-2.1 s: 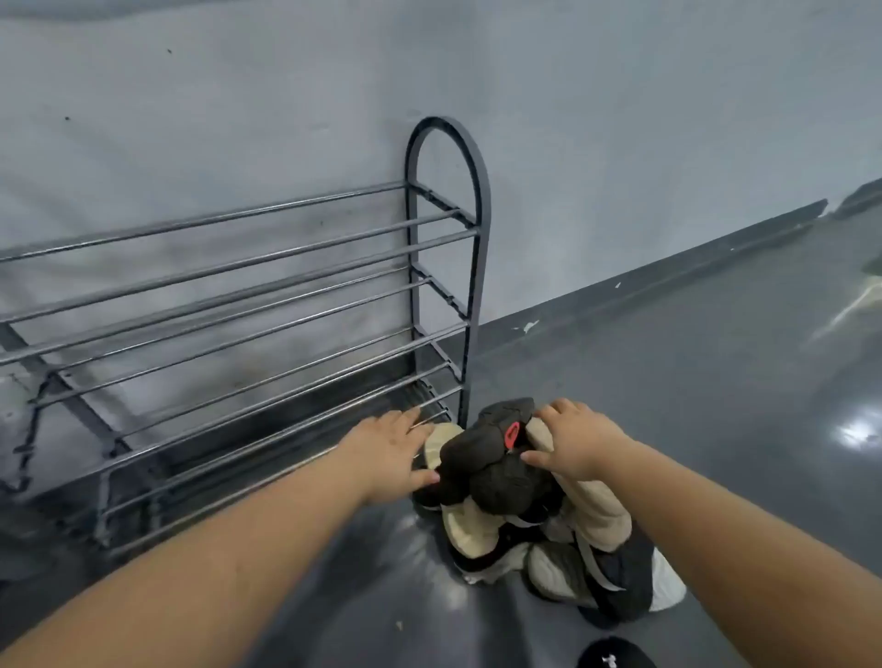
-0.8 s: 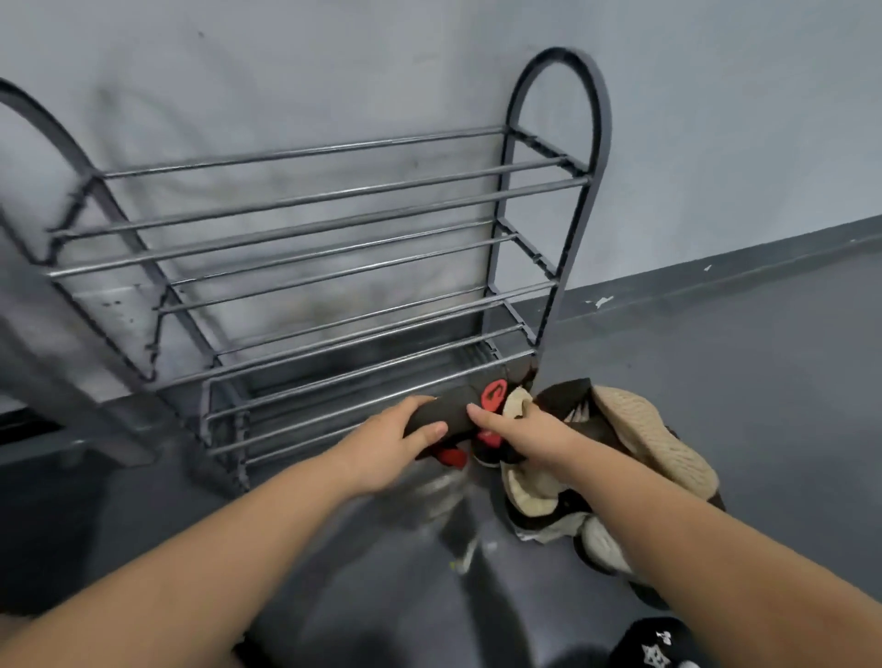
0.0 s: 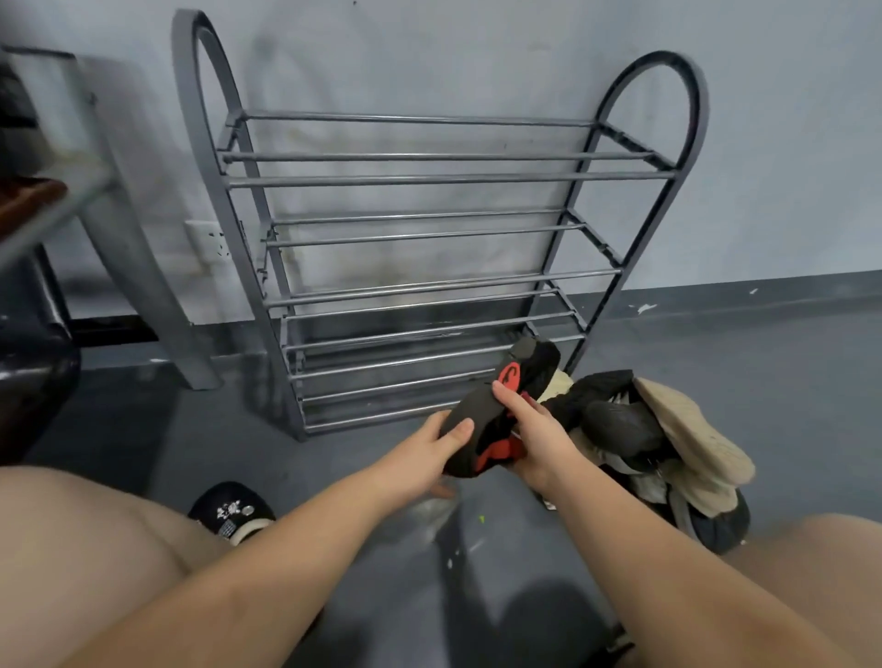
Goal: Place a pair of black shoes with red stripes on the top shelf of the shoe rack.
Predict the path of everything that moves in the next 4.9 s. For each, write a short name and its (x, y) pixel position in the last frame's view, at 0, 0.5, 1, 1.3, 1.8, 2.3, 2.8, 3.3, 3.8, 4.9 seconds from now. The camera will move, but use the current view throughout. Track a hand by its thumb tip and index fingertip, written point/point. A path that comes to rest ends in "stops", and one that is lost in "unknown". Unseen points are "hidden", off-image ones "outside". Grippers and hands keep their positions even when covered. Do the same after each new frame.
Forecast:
black shoe with red stripe: (502, 406) (427, 407) (389, 486) (350, 498) (341, 498) (348, 464) stops
beige knit sneaker: (693, 430) (693, 430) (693, 430) (693, 430) (693, 430) (693, 430) (693, 430) (678, 427) (602, 351) (420, 413)
left hand: (472, 417)/(471, 410) (413, 405)/(429, 410) (371, 477)/(377, 498) (330, 498)/(335, 514) (337, 474)/(319, 468) (457, 489)/(456, 442) (617, 442)/(609, 399) (703, 449)/(664, 431) (615, 373)/(595, 358) (405, 419)/(413, 414)
right hand: (487, 390)/(487, 389) (439, 419)/(479, 383) (399, 479)/(397, 470) (366, 493)/(366, 486) (362, 495)/(377, 472) (496, 489)/(501, 440) (691, 435)/(719, 405) (695, 432)/(702, 452) (614, 367)/(603, 374) (424, 418)/(416, 434)

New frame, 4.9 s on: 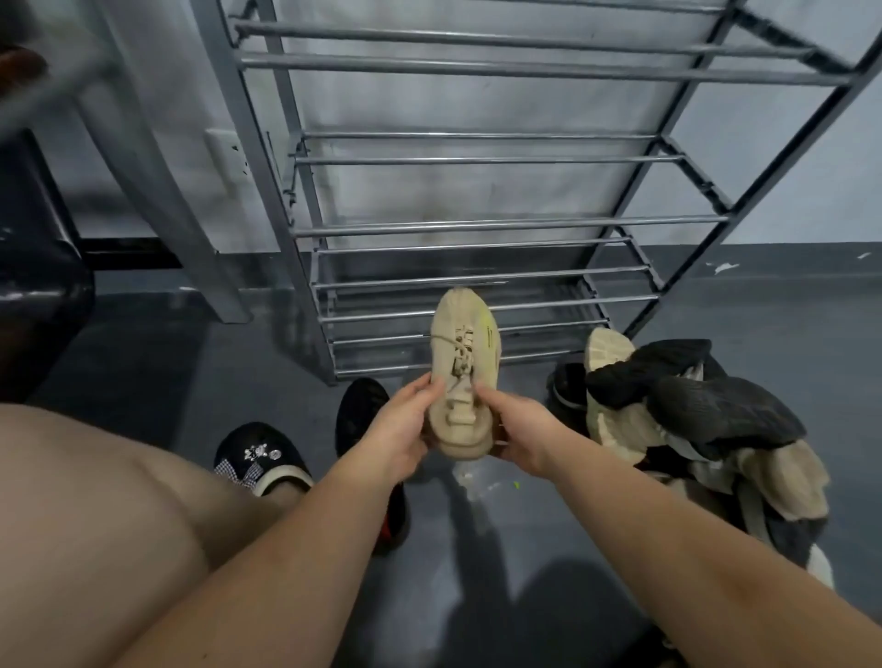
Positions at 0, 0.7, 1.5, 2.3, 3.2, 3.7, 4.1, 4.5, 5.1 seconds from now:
black shoe with red stripe: (725, 412) (725, 412) (725, 412) (725, 412) (707, 395) (557, 349) (506, 355) (500, 375) (541, 398)
beige knit sneaker: (463, 372) (433, 439) (439, 474) stops
left hand: (449, 380)/(457, 374) (418, 457)/(418, 444) (463, 449)/(449, 403) (645, 422)/(646, 368) (718, 400)/(685, 351) (540, 362)/(515, 337) (490, 403)/(447, 348) (476, 395)/(471, 391) (532, 421)/(504, 368)
right hand: (470, 380)/(458, 397) (446, 448)/(441, 456) (482, 447)/(485, 400) (717, 434)/(747, 400) (731, 400)/(777, 383) (557, 350)/(582, 356) (486, 370)/(487, 369) (501, 390)/(495, 390) (528, 385)/(517, 394)

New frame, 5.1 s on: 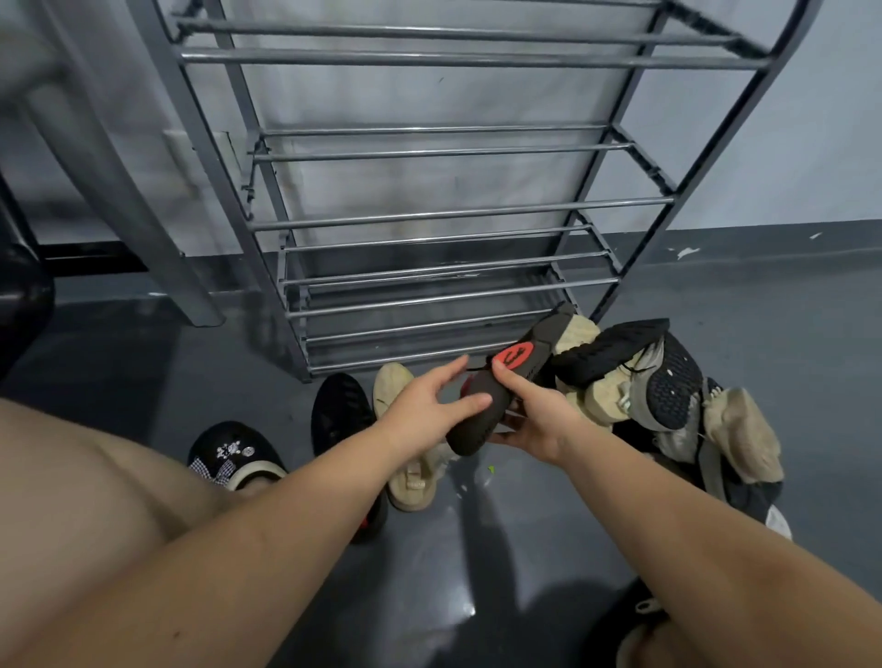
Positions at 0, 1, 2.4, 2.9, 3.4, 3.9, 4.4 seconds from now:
black shoe with red stripe: (343, 423) (343, 423) (344, 439) (346, 450) (351, 445) (407, 417) (456, 356)
black shoe with red stripe: (507, 380) (468, 423) (409, 440) (410, 440) (416, 438) (482, 415) (562, 363)
left hand: (489, 397)/(465, 350) (457, 431)/(461, 440) (361, 462)/(361, 456) (371, 480)/(344, 503) (350, 466)/(353, 468) (391, 442)/(404, 452) (433, 378)/(445, 402)
right hand: (487, 365)/(479, 375) (488, 420)/(479, 422) (437, 456)/(433, 435) (420, 461)/(424, 438) (437, 448)/(434, 435) (505, 426)/(493, 420) (591, 375)/(574, 372)

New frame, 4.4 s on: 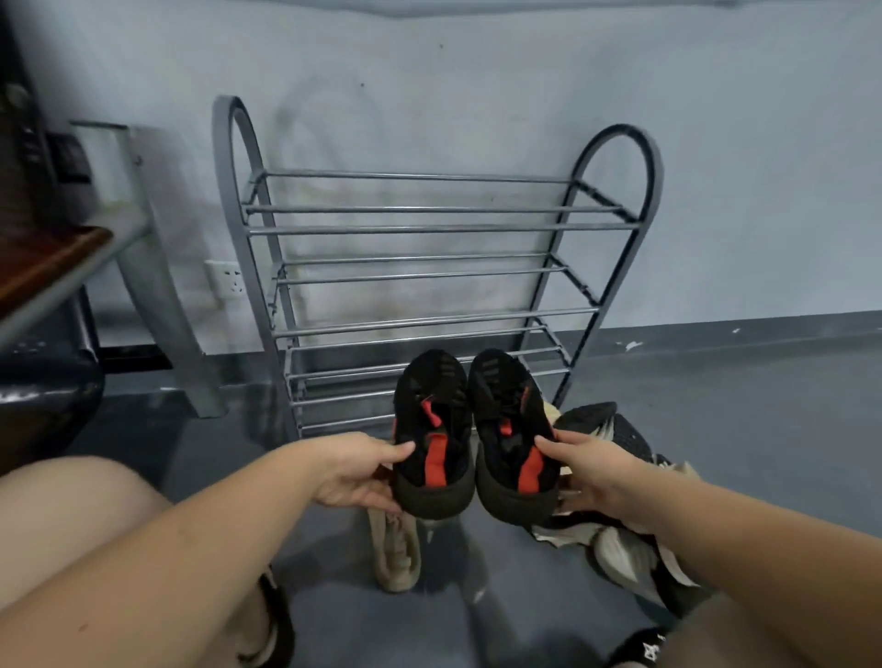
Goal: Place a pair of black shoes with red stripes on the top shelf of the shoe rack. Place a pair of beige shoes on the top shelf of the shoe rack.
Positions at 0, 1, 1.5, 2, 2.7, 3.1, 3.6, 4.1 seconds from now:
black shoe with red stripe: (433, 432) (383, 224) (323, 200) (315, 212) (303, 189) stops
black shoe with red stripe: (513, 435) (486, 216) (396, 183) (382, 187) (384, 195) stops
black sneaker with white stripes: (588, 419) (588, 419) (588, 419) (588, 419) (588, 419) (588, 419) (588, 419) (568, 418)
left hand: (414, 448)/(423, 468) (351, 211)/(371, 250) (285, 165)/(302, 196) (273, 212)/(263, 191) (388, 231)/(364, 152) (471, 375)/(465, 313) (531, 396)/(529, 357) (554, 454)/(541, 419)
right hand: (533, 442)/(521, 441) (513, 217)/(504, 227) (419, 177)/(417, 188) (404, 171)/(401, 193) (412, 250)/(426, 178) (478, 391)/(490, 326) (572, 416)/(586, 377) (561, 428)/(572, 404)

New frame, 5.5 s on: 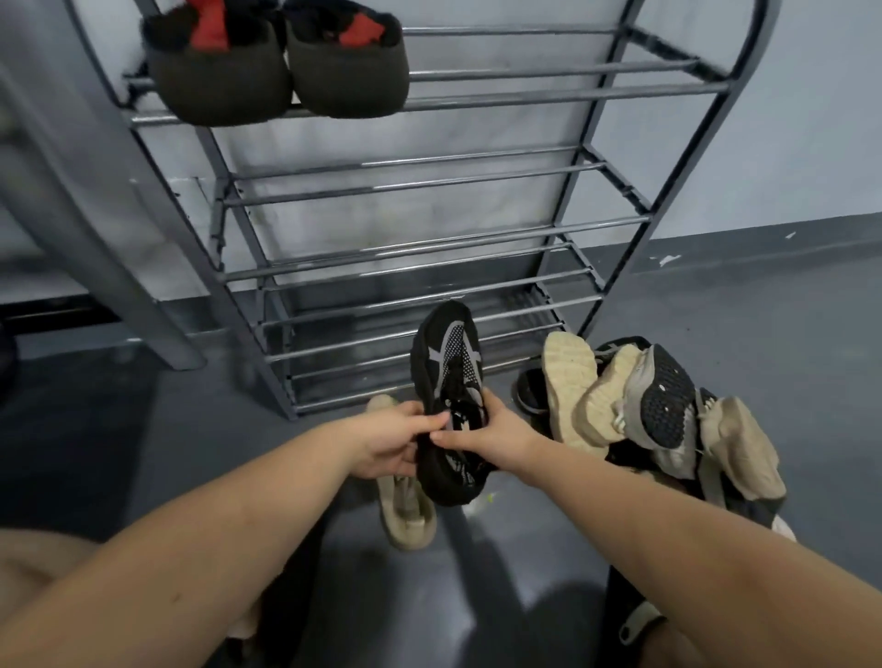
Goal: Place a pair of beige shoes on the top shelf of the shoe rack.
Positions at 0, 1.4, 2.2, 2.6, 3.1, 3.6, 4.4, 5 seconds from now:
black sneaker with white stripes: (449, 399) (476, 454) (476, 466) stops
white lace-up sneaker: (659, 398) (659, 398) (659, 398) (651, 398) (635, 362) (524, 354) (473, 437) (476, 458)
left hand: (451, 416)/(454, 418) (463, 420)/(458, 398) (606, 433)/(596, 395) (644, 411)/(622, 392) (635, 368)/(624, 351) (531, 386)/(505, 332) (461, 457)/(459, 457) (479, 487)/(471, 483)
right hand: (428, 440)/(454, 396) (501, 425)/(508, 403) (665, 423)/(695, 398) (661, 420)/(678, 412) (650, 376)/(659, 382) (531, 364)/(511, 369) (479, 461)/(471, 469) (482, 481)/(481, 486)

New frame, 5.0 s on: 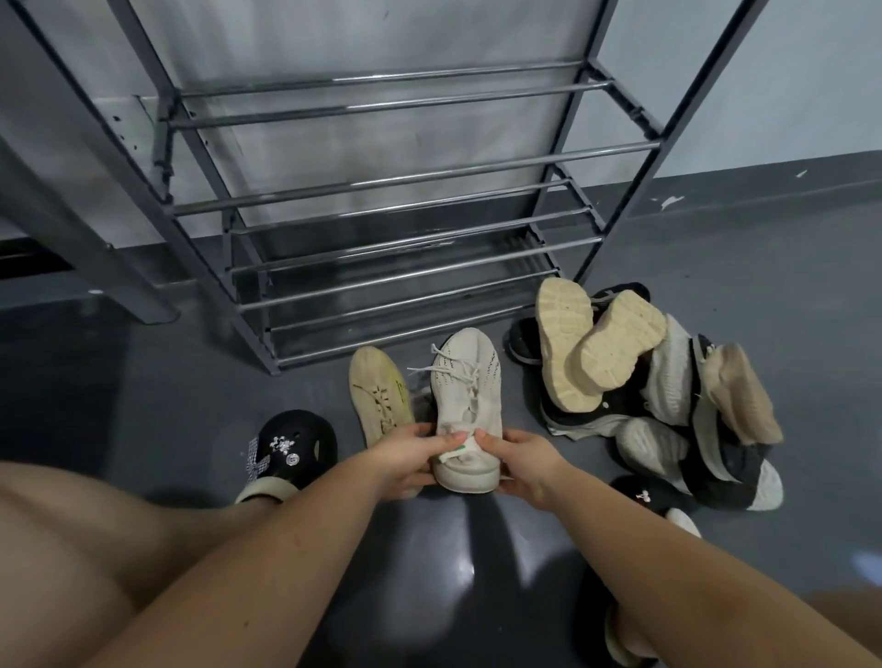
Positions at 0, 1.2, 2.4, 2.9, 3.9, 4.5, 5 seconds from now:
white lace-up sneaker: (466, 409) (332, 432) (328, 407) stops
cream chunky-soled sneaker: (619, 340) (619, 340) (619, 340) (619, 340) (583, 333) (426, 386) (469, 476)
left hand: (469, 437)/(461, 434) (334, 459)/(325, 465) (519, 411)/(518, 351) (568, 372)/(559, 339) (547, 378)/(539, 349) (419, 396)/(421, 399) (433, 497)/(445, 484)
right hand: (472, 432)/(471, 436) (333, 455)/(340, 467) (585, 419)/(607, 369) (608, 386)/(634, 360) (568, 333)/(548, 365) (448, 387)/(430, 407) (534, 414)/(557, 428)

